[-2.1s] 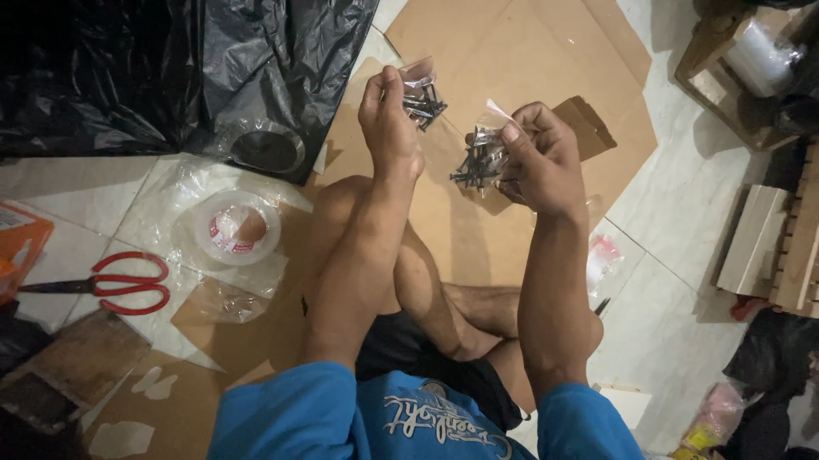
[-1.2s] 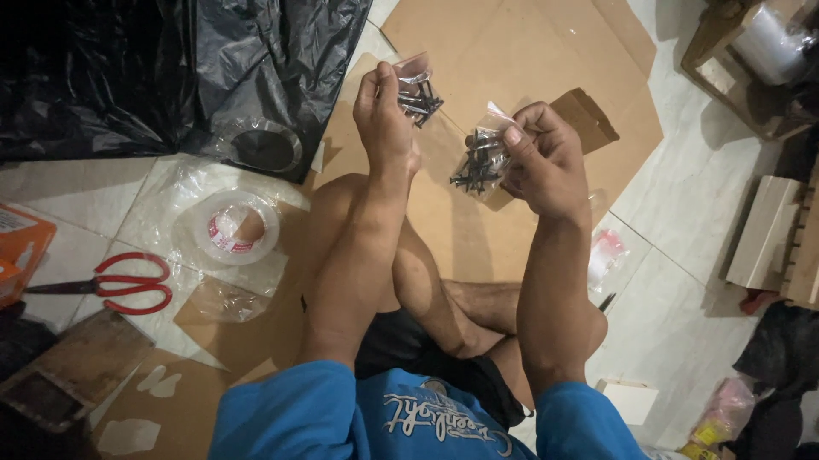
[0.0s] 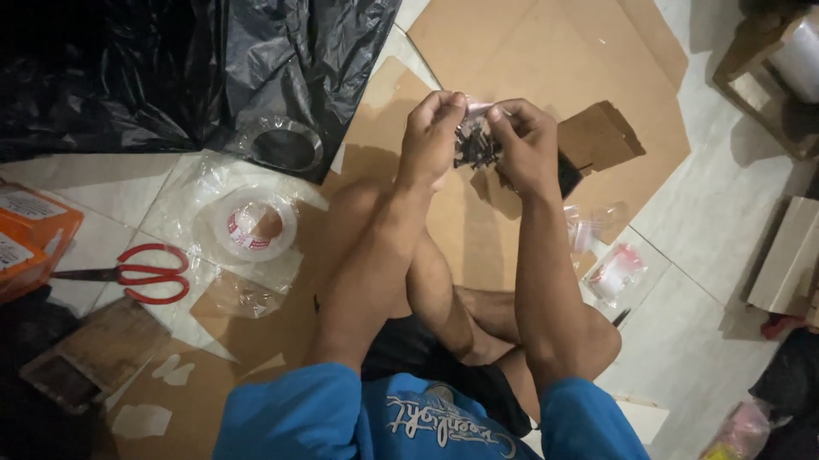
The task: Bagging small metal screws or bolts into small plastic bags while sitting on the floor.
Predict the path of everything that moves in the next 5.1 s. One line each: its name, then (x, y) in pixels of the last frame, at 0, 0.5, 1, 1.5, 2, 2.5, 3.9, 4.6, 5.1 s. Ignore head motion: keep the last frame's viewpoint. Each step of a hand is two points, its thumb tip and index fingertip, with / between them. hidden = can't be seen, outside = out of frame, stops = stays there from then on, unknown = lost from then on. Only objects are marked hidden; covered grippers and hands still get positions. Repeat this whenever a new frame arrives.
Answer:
small clear zip bag filled with screws: (466, 138) (441, 129) (438, 100) stops
small clear zip bag filled with screws: (481, 141) (449, 133) (446, 109) stops
small clear zip bag: (580, 233) (580, 233) (580, 233) (569, 229) (530, 248) (514, 255) (500, 262) (523, 211) (524, 183)
left hand: (461, 97)/(468, 103) (428, 79)/(396, 64) (389, 82)/(400, 72) (507, 131)/(491, 110) (544, 278)/(576, 221) (513, 267)/(519, 246) (513, 283)/(519, 264) (548, 222)/(538, 219) (567, 199)/(551, 190)
right hand: (494, 108)/(491, 111) (452, 105)/(453, 109) (484, 161)/(489, 146) (572, 235)/(579, 228) (561, 259)/(553, 265) (550, 262)/(543, 268) (523, 276)/(516, 267) (576, 211)/(581, 206) (549, 190)/(555, 189)

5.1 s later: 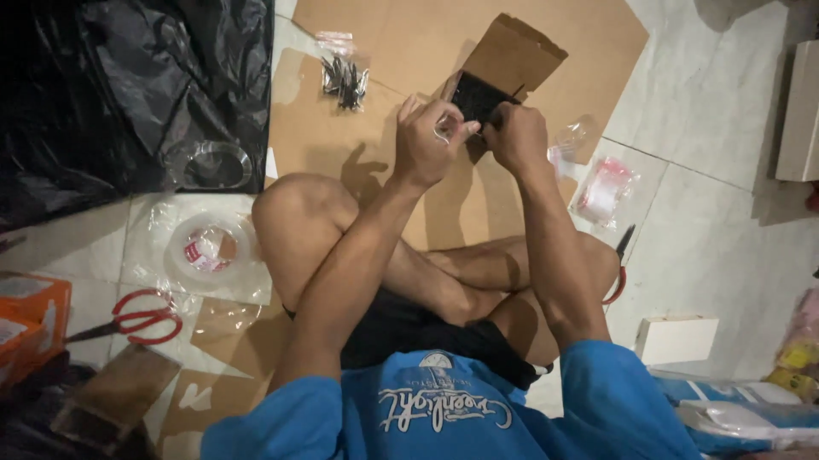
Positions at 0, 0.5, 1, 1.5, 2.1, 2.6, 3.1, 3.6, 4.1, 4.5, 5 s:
small clear zip bag: (447, 126) (454, 141) (461, 144) (434, 124) (434, 123) (446, 137) (449, 143) (447, 142) (448, 142) (444, 141) (453, 133)
pinch of black screws: hidden (529, 114) (477, 148) hidden hidden hidden hidden hidden hidden hidden hidden
pinch of black screws: hidden hidden hidden hidden hidden (514, 112) (479, 144) (457, 142) hidden hidden hidden
left hand: (480, 127)/(460, 123) (484, 137)/(465, 133) (486, 134)/(465, 139) (466, 114)/(444, 119) (470, 115)/(446, 116) (479, 127)/(456, 129) (467, 131)/(456, 138) (477, 131)/(456, 139) (469, 130)/(455, 135) (474, 132)/(454, 137) (471, 132)/(457, 130)
right hand: (487, 126)/(494, 123) (532, 113)/(537, 105) (486, 162)/(484, 147) (503, 108)/(504, 98) (485, 116)/(488, 106) (505, 114)/(529, 100) (485, 127)/(495, 115) (463, 140)/(466, 133) (453, 153)/(458, 145) (459, 150)/(462, 153) (466, 141)/(467, 141)

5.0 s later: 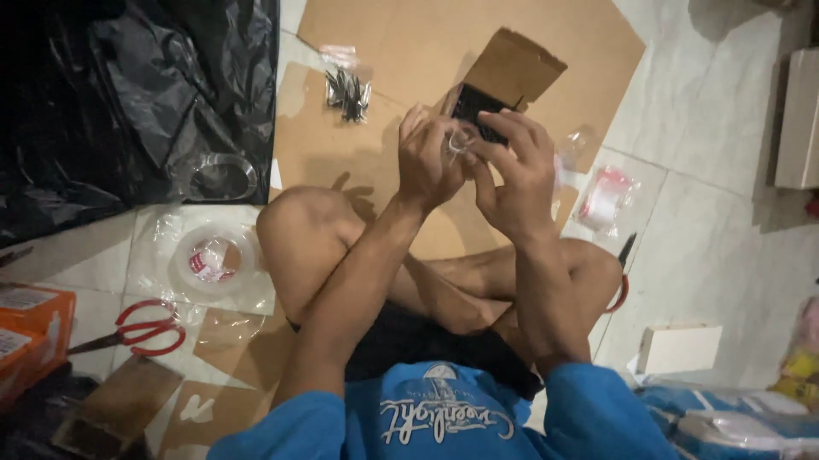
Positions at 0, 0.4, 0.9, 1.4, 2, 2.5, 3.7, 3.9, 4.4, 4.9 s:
small clear zip bag: (457, 141) (433, 135) (441, 133) (438, 134) (445, 138) (451, 145) (439, 134) stops
pinch of black screws: hidden hidden hidden hidden (520, 109) (465, 146) hidden hidden hidden hidden
left hand: (474, 140)/(460, 138) (468, 124)/(448, 131) (472, 126)/(464, 119) (469, 126)/(460, 119) (474, 130)/(464, 128) (481, 135)/(462, 136) (474, 123)/(451, 132) (468, 121)/(448, 131) stops
right hand: (470, 149)/(471, 149) (528, 103)/(528, 97) (474, 123)/(484, 102) (486, 116)/(488, 109) (529, 102)/(541, 80) (481, 151)/(483, 141) (476, 124)/(480, 99) (480, 121)/(478, 117) (489, 119)/(494, 110) (477, 130)/(479, 123)

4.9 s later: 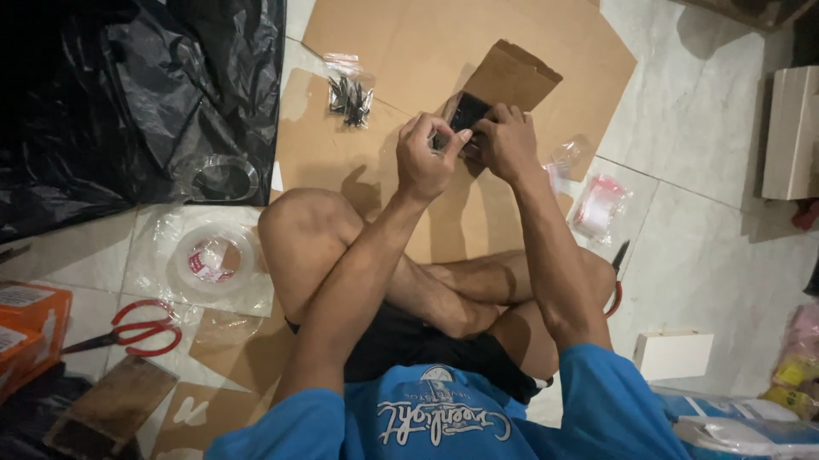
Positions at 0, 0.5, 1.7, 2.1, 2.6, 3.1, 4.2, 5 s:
small clear zip bag: (438, 139) (445, 178) (397, 152) (415, 164) (452, 170) (448, 164) (427, 144) (434, 148)
left hand: (468, 129)/(449, 138) (481, 151)/(458, 166) (362, 114)/(405, 95) (435, 143)/(431, 133) (479, 169)/(465, 161) (463, 167)/(457, 157) (461, 136)/(444, 127) (465, 139)/(450, 128)
right hand: (475, 140)/(477, 133) (477, 141)/(479, 135) (497, 123)/(498, 117) (519, 118)/(523, 109) (469, 173)/(476, 180) (455, 167)/(460, 162) (494, 141)/(501, 131) (512, 117)/(515, 115)

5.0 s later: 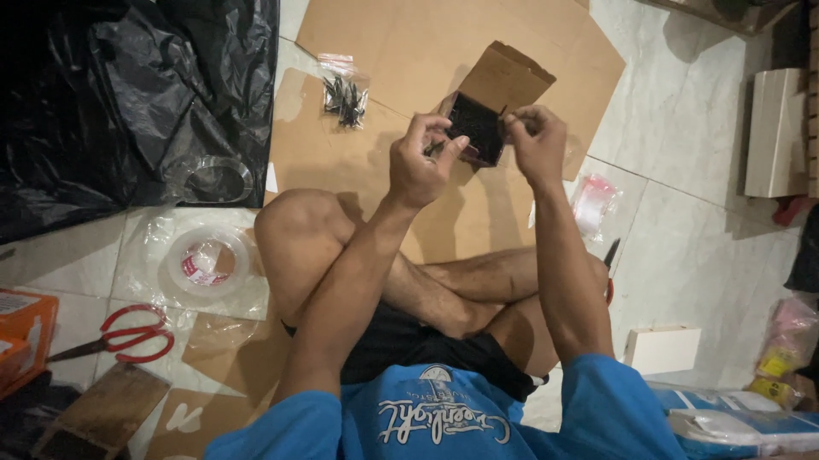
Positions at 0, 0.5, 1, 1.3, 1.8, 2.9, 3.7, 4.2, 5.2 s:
small clear zip bag: (434, 147) (444, 158) (444, 159) (442, 162) (420, 141) (441, 149) (445, 158) (453, 158) (501, 304)
pinch of black screws: (504, 116) (457, 158) (457, 157) hidden hidden hidden hidden hidden hidden
left hand: (465, 138)/(450, 128) (474, 155)/(459, 135) (471, 150)/(460, 134) (464, 155)/(459, 135) (449, 125)/(430, 113) (469, 141)/(450, 120) (465, 149)/(457, 126) (470, 151)/(464, 128) (500, 296)/(503, 300)
right hand: (508, 116)/(510, 114) (464, 160)/(469, 136) (464, 149)/(473, 137) (449, 173)/(448, 163) (488, 135)/(488, 124) (493, 125)/(502, 96) (455, 157)/(450, 148) (455, 170)/(457, 146) (503, 296)/(509, 290)

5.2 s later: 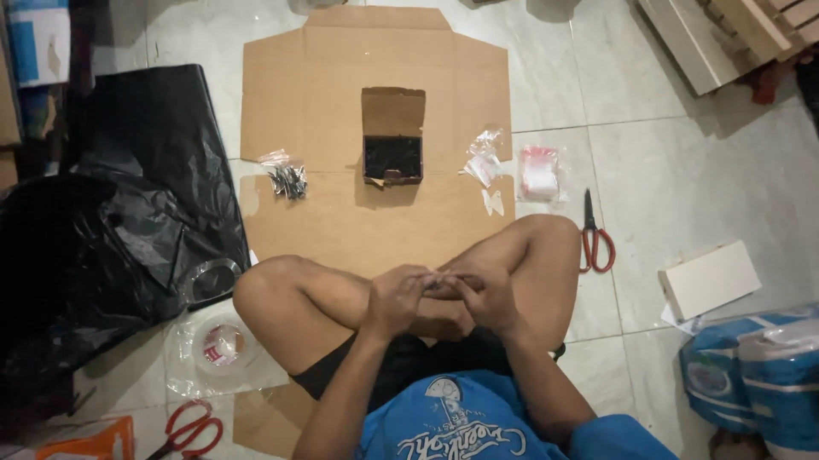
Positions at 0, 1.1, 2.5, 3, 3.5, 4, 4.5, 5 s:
small clear zip bag: (438, 282) (439, 280) (439, 290) (441, 292) (446, 291) (433, 292) (428, 294) (409, 285)
left hand: (432, 275)/(434, 277) (439, 284)/(432, 274) (433, 285)/(433, 281) (432, 289)/(428, 287) (437, 282)/(437, 281) (427, 282)/(430, 280) (419, 277)/(417, 276) (397, 277)/(399, 277)
right hand: (439, 275)/(442, 268) (441, 275)/(443, 274) (443, 279)/(444, 276) (446, 278)/(451, 276) (452, 274)/(458, 277) (428, 280)/(430, 272) (437, 278)/(432, 277) (420, 278)/(415, 266)

